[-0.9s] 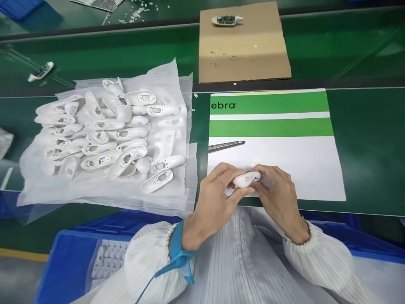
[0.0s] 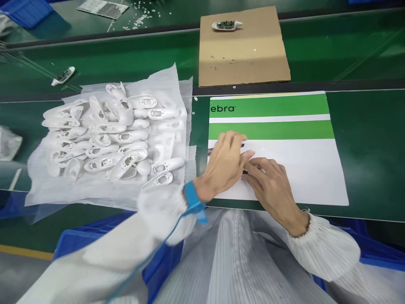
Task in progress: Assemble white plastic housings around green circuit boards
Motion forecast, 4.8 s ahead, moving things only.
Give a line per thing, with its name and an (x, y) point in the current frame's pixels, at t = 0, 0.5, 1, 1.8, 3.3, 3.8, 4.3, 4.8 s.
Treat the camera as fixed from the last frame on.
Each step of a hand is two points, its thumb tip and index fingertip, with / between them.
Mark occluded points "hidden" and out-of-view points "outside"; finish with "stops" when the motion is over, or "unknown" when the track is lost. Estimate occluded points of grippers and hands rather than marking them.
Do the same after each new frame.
white plastic device housing: (245, 169) (240, 179) (245, 182) (261, 180) (382, 60) stops
white base with green circuit board: hidden hidden hidden (206, 4) (220, 30) (241, 99) (266, 145) (251, 159)
white base with green circuit board: (226, 26) (226, 26) (226, 26) (226, 26) (220, 36) (225, 102) (279, 145) (279, 145)
white plastic housing cover: (167, 165) (167, 165) (167, 165) (167, 165) (167, 165) (167, 165) (174, 160) (221, 162)
left hand: (250, 155)/(244, 147) (250, 151)/(246, 157) (251, 192)/(246, 177) (273, 176)/(268, 166) (221, 161)/(224, 155) (189, 169)/(193, 163) (172, 162)/(170, 162) (225, 169)/(227, 162)
right hand: (247, 175)/(243, 166) (243, 177)/(241, 169) (257, 181)/(256, 179) (255, 175)/(250, 166) (217, 43)/(220, 36) (243, 109)/(242, 106) (255, 135)/(256, 122) (258, 162)/(254, 154)

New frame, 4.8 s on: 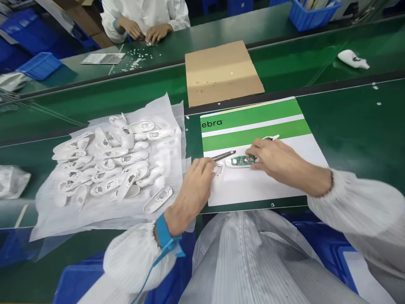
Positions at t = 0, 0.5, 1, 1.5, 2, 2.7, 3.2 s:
white base with green circuit board: (240, 160) (246, 167) (253, 168) (245, 171) (241, 170) (231, 173) (226, 164)
white plastic housing cover: (216, 168) (231, 163) (242, 167) (236, 168) (236, 169) (233, 172) (231, 170)
left hand: (220, 173)/(221, 167) (228, 169)/(228, 166) (239, 173)/(241, 164) (238, 175)/(237, 160) (238, 177)/(239, 162) (235, 177)/(235, 169) (232, 177)/(234, 171)
right hand: (249, 163)/(245, 156) (250, 170)/(244, 166) (246, 169)/(243, 167) (238, 168)/(236, 161) (240, 169)/(235, 161) (237, 175)/(236, 167) (242, 170)/(238, 171)

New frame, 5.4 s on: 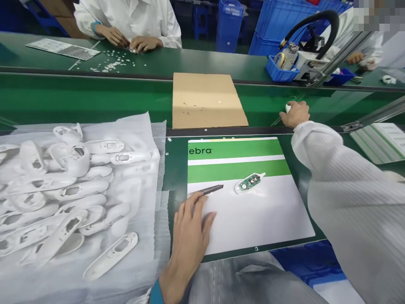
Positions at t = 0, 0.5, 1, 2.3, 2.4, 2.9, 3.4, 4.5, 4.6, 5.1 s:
white base with green circuit board: (289, 109) (299, 133) (299, 133) hidden hidden hidden hidden hidden hidden hidden
white base with green circuit board: (249, 182) (243, 197) (221, 205) (230, 207) (229, 206) (229, 206) (223, 203) (224, 205) (224, 216) (222, 214)
white plastic housing cover: (289, 107) (299, 131) (299, 131) hidden hidden hidden hidden hidden hidden hidden
white plastic housing cover: (111, 256) (111, 256) (163, 222) (226, 204) (226, 204) (227, 203) (222, 199) (223, 203) (222, 214) (221, 213)
left hand: (209, 212)/(208, 199) (167, 236)/(172, 221) (169, 218)/(160, 231) (228, 213)/(230, 200) (229, 213)/(230, 201) (224, 208)/(225, 202) (229, 211)/(226, 193) (220, 217)/(223, 213) (221, 218)/(222, 211) (228, 198)/(226, 199)
right hand: (275, 107)/(281, 111) (233, 196)/(235, 188) (234, 210)/(231, 199) (237, 207)/(232, 202) (237, 207)/(232, 203) (234, 207)/(230, 203) (228, 206)/(223, 195) (229, 208)/(228, 212) (225, 213)/(226, 212) (229, 214)/(224, 210)

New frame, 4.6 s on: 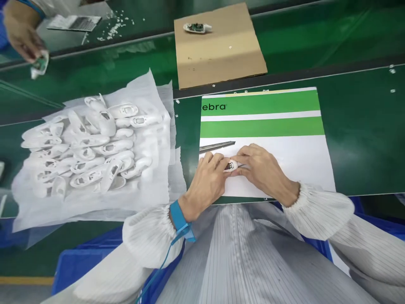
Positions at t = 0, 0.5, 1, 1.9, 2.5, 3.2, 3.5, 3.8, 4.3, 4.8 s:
white base with green circuit board: (232, 166) (230, 165) (226, 173) (220, 169) (290, 31) (320, 30) stops
white plastic housing cover: (230, 165) (229, 164) (225, 171) (219, 167) (290, 27) (320, 27) stops
white base with green circuit board: (197, 28) (197, 28) (197, 28) (197, 28) (197, 28) (197, 28) outside (218, 95) (222, 160) (218, 159)
left hand: (227, 167)/(229, 161) (234, 147)/(233, 150) (228, 181)/(225, 169) (206, 151)/(210, 158) (202, 152)/(207, 147) (191, 28)/(187, 17) (198, 32)/(195, 24) (215, 109)/(214, 103) (147, 166)/(144, 157) (162, 147)/(167, 151)
right hand: (232, 163)/(234, 162) (236, 164)/(231, 161) (236, 172)/(237, 164) (233, 170)/(226, 162) (299, 5)/(303, 21) (235, 108)/(231, 102) (237, 102)/(232, 100) (243, 94)/(239, 95) (232, 166)/(229, 157) (233, 159)/(230, 153)

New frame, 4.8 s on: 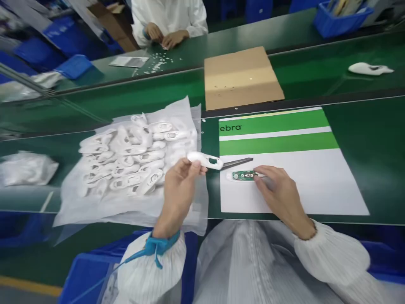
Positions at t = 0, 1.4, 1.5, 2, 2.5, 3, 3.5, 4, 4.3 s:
white base with green circuit board: (244, 176) (255, 173) (255, 174) (253, 174) (248, 173) (249, 180) (252, 178) (254, 181) (252, 182)
white plastic housing cover: (205, 160) (254, 172) (254, 172) (253, 172) (248, 171) (248, 178) (252, 176) (253, 180) (252, 181)
left hand: (201, 161)/(202, 166) (251, 177)/(255, 168) (250, 177)/(254, 169) (253, 178)/(253, 170) (259, 182)/(257, 163) (250, 184)/(252, 173) (247, 180)/(249, 176) (258, 163)/(258, 159) (256, 161)/(252, 166)
right hand: (258, 177)/(255, 171) (264, 174)/(258, 172) (264, 173)/(258, 172) (257, 173)/(256, 167) (253, 173)/(250, 164) (262, 175)/(255, 172) (254, 177)/(256, 180) (251, 182)/(251, 177) (251, 182)/(251, 178)

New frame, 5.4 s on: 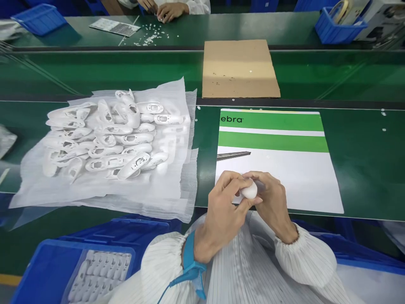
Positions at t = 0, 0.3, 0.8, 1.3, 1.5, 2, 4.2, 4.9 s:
white base with green circuit board: (248, 193) (244, 189) (250, 169) (255, 160) (281, 159) (291, 192) (347, 40) (347, 40)
white plastic housing cover: (248, 190) (244, 186) (250, 168) (256, 157) (284, 155) (294, 189) (349, 36) (349, 36)
left hand: (264, 198)/(256, 186) (262, 193)/(251, 182) (250, 154)/(249, 147) (250, 156)/(250, 158) (272, 178)/(270, 161) (286, 199)/(297, 184) unknown
right hand: (246, 187)/(245, 178) (248, 188)/(243, 178) (245, 174)/(241, 167) (250, 170)/(243, 162) (266, 175)/(247, 166) (257, 194)/(240, 181) (265, 89)/(269, 86) (263, 88)/(266, 84)

